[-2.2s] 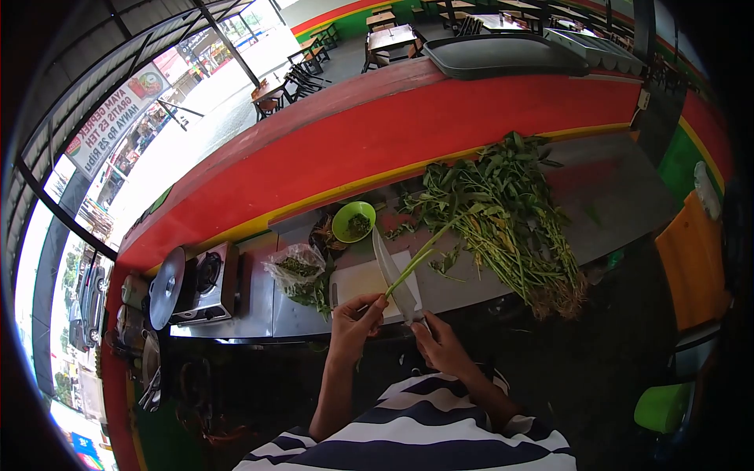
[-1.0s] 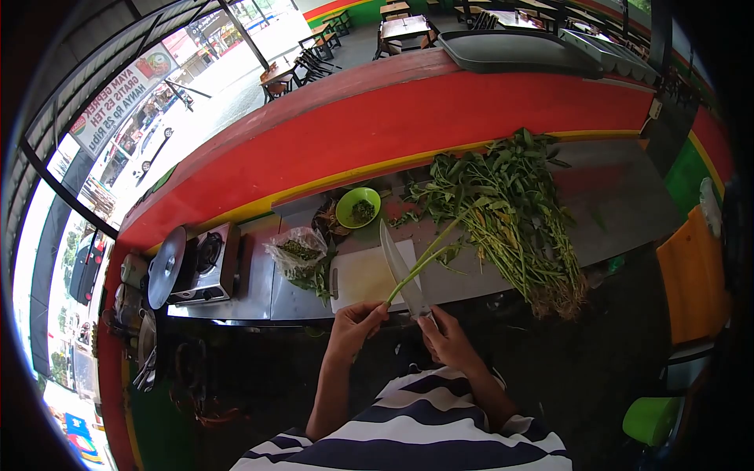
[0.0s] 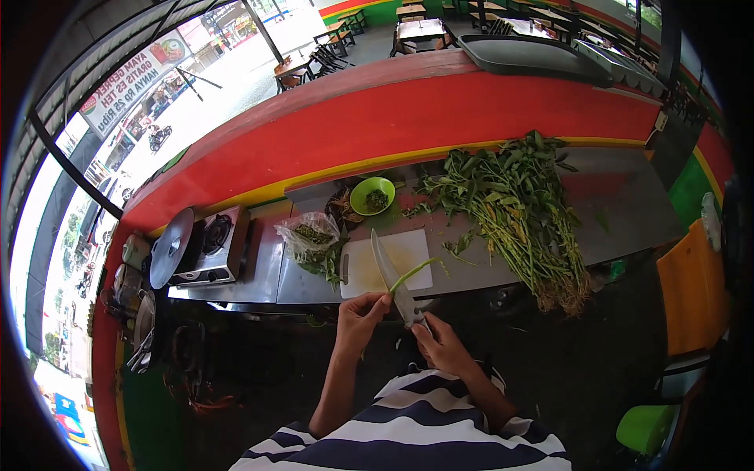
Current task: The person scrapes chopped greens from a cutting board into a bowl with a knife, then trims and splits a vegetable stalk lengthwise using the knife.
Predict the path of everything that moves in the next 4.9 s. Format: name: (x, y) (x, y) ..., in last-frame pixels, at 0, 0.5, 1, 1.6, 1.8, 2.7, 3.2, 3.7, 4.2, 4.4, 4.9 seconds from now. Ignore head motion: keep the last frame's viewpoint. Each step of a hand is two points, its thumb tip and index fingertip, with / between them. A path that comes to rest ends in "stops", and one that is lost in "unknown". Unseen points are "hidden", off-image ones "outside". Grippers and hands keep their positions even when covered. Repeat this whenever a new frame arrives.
large steel kitchen knife: (397, 288) (387, 299) (376, 326) (287, 376) (279, 388) (358, 300) (379, 259) (370, 205) (360, 203) (358, 204) (349, 206)
green vegetable stalk: (403, 278) (396, 284) (383, 325) (298, 375) (286, 385) (367, 284) (390, 244) (376, 195) (367, 184) (363, 185) (349, 189)
left hand: (389, 298)/(392, 297) (378, 310)/(383, 312) (369, 343)/(375, 341) (290, 390)/(299, 387) (280, 400)/(290, 398) (359, 312)/(365, 311) (376, 264)/(380, 266) (358, 209)/(363, 213) (351, 196)/(356, 197) (349, 196)/(354, 198) (337, 201)/(342, 203)
right hand: (415, 328)/(411, 330) (405, 341)/(404, 346) (390, 363)/(386, 367) (309, 420)/(309, 422) (302, 426)/(303, 429) (387, 334)/(386, 340) (399, 289)/(395, 299) (374, 231)/(371, 240) (360, 225)/(358, 234) (356, 226)/(354, 235) (347, 227)/(346, 237)

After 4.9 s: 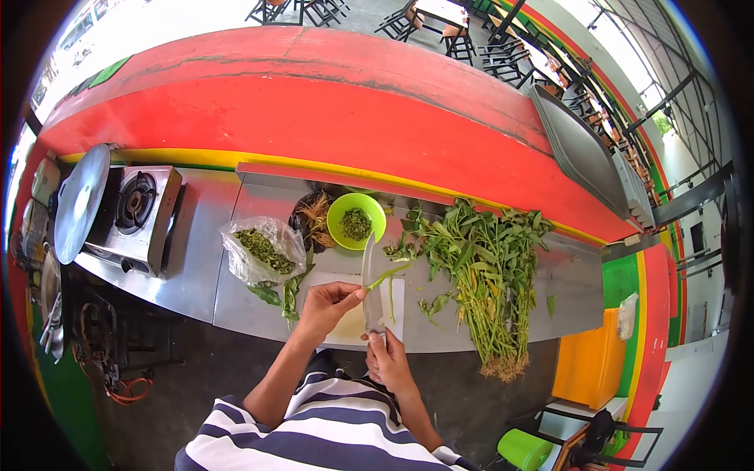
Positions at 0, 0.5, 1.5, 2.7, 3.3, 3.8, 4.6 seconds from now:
large steel kitchen knife: (372, 297) (376, 298) (360, 297) (374, 300) (382, 309) (371, 310) (329, 326)
green vegetable stalk: (382, 278) (384, 281) (368, 274) (381, 261) (393, 285) (388, 306) (352, 330)
left hand: (363, 293)/(365, 291) (364, 295)/(367, 293) (351, 289)/(353, 294) (365, 275)/(365, 286) (379, 299)/(375, 309) (371, 319)/(370, 326) (334, 348)/(333, 357)
right hand: (372, 336)/(363, 340) (373, 339)/(363, 344) (361, 337)/(356, 343) (373, 339)/(365, 344) (378, 346)/(370, 351) (368, 346)/(360, 351) (329, 363)/(328, 361)

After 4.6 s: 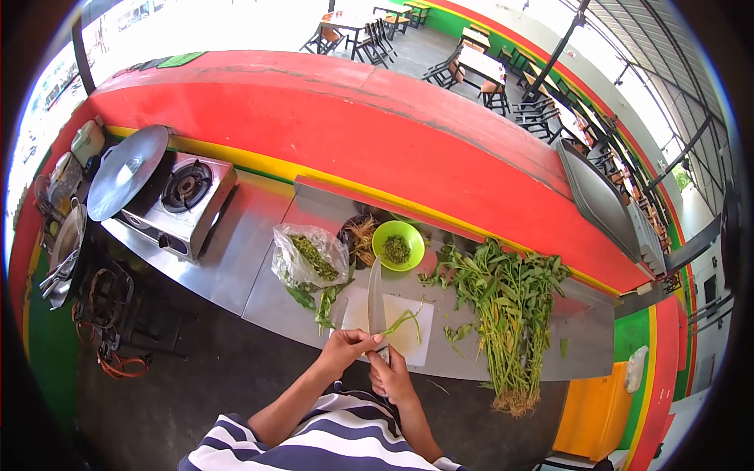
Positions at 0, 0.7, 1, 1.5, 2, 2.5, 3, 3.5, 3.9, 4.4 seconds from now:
large steel kitchen knife: (377, 318) (387, 322) (367, 327) (381, 335) (376, 379) (347, 413) (340, 431) (341, 437) (323, 426) (385, 395)
green vegetable stalk: (397, 324) (400, 331) (384, 327) (393, 335) (399, 361) (372, 393) (371, 402) (374, 402) (369, 393) (354, 341)
left hand: (379, 339)/(375, 348) (380, 342)/(384, 339) (364, 336)/(361, 325) (372, 344)/(365, 329) (372, 375)/(366, 359) (340, 409)/(335, 398) (341, 420)/(335, 408) (345, 416)/(340, 404) (340, 392)/(335, 378) (320, 334)/(319, 326)
right hand: (372, 352)/(369, 352) (375, 356)/(374, 359) (358, 362)/(360, 363) (369, 367)/(369, 371) (364, 410)/(364, 413) (336, 440)/(336, 441) (330, 455)/(330, 456) (330, 461)/(331, 463) (320, 459)/(322, 459) (371, 410)/(370, 413)

